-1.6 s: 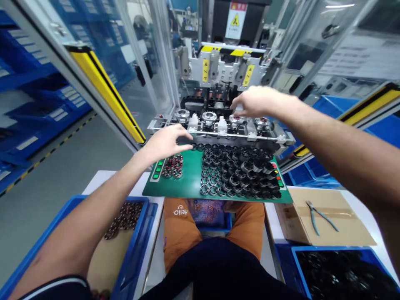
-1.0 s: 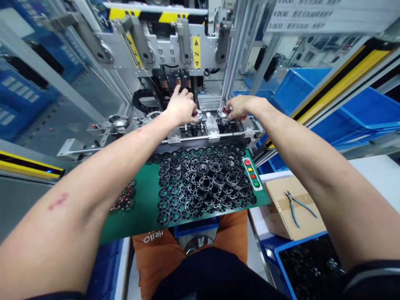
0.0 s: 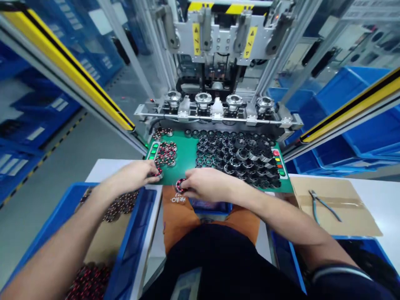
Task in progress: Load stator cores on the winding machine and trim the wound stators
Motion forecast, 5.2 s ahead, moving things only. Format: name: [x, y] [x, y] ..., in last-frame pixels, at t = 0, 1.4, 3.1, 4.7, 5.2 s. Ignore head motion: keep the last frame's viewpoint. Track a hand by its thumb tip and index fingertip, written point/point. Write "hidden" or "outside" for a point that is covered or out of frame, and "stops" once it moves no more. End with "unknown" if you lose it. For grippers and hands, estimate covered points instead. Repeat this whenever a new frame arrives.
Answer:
stator wound with red wire: [157, 172] [168, 158] stops
stator wound with red wire: [181, 186] [176, 159] stops
bare steel stator core: hidden [201, 184] [200, 165] [236, 79] [238, 80]
bare steel stator core: hidden [222, 183] [293, 173] [268, 79] [269, 79]
left hand: [216, 175]/[213, 178] [257, 195]/[248, 174] [244, 176]/[238, 168] [288, 95]/[289, 86] [287, 96]/[290, 89]
right hand: [241, 192]/[243, 193] [270, 198]/[279, 193] [347, 183]/[357, 181] [322, 96]/[320, 89] [321, 97]/[317, 90]

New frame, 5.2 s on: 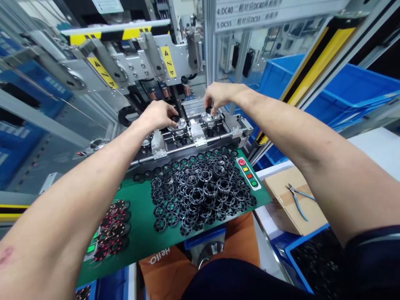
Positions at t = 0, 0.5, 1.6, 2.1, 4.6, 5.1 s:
bare steel stator core: [174, 119] [184, 123] [169, 152] stops
bare steel stator core: [209, 108] hidden [217, 126] stops
bare steel stator core: hidden hidden [145, 254] [127, 276] [60, 163] [99, 171]
bare steel stator core: hidden hidden [159, 247] [149, 261] [125, 144] [148, 158]
left hand: [234, 122]/[235, 112] [240, 134]/[236, 114] [213, 197]/[213, 187] [217, 232]/[217, 231] [150, 130]/[141, 122] [161, 131]/[161, 131]

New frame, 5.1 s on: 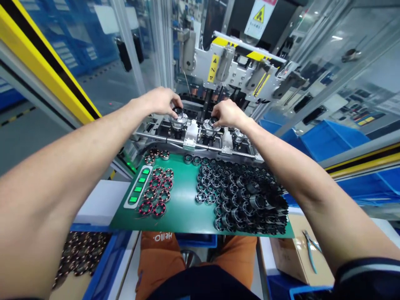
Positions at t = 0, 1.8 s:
right hand: [271, 122]/[270, 113] [269, 137]/[266, 117]

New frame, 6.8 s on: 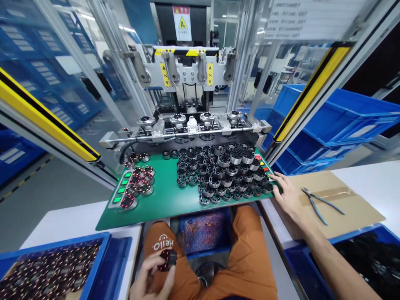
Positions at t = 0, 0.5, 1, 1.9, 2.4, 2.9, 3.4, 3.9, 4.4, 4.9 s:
stator wound with red wire: [167, 260] [169, 265] [172, 273] [237, 251] [241, 243] [244, 243] [240, 246] [231, 246] [230, 256] [227, 252]

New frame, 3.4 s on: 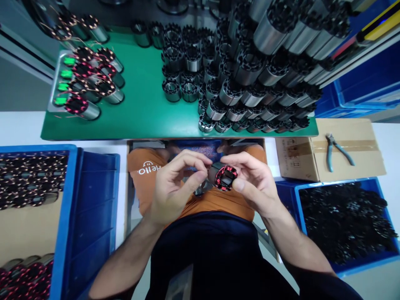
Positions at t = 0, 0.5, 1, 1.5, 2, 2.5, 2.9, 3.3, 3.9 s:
stator wound with red wire: [224, 177] [207, 174] [207, 181] [203, 181] [199, 194] [212, 196] [207, 196] [227, 198] [244, 196]
left hand: [266, 166]/[265, 169] [280, 187]/[265, 149] [274, 183]/[272, 158] [277, 176]/[263, 164] [277, 184]/[267, 173] [279, 182]/[275, 174] [277, 183]/[281, 188] [285, 203]/[285, 185] [292, 206]/[288, 188]
right hand: [287, 182]/[281, 158] [266, 184]/[275, 146] [266, 174]/[271, 174] [265, 193]/[272, 177] [272, 178]/[275, 174] [270, 179]/[269, 179] [278, 199]/[277, 200] [286, 195]/[290, 197] [286, 211]/[300, 207]

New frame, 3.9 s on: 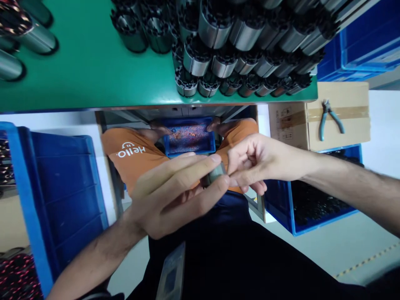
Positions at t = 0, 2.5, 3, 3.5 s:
stator wound with red wire: [7, 67] [7, 67] [74, 101] [160, 144]
right hand: [274, 186]/[290, 180] [287, 178]/[279, 180] [208, 169]/[215, 97] [249, 145]/[243, 106]

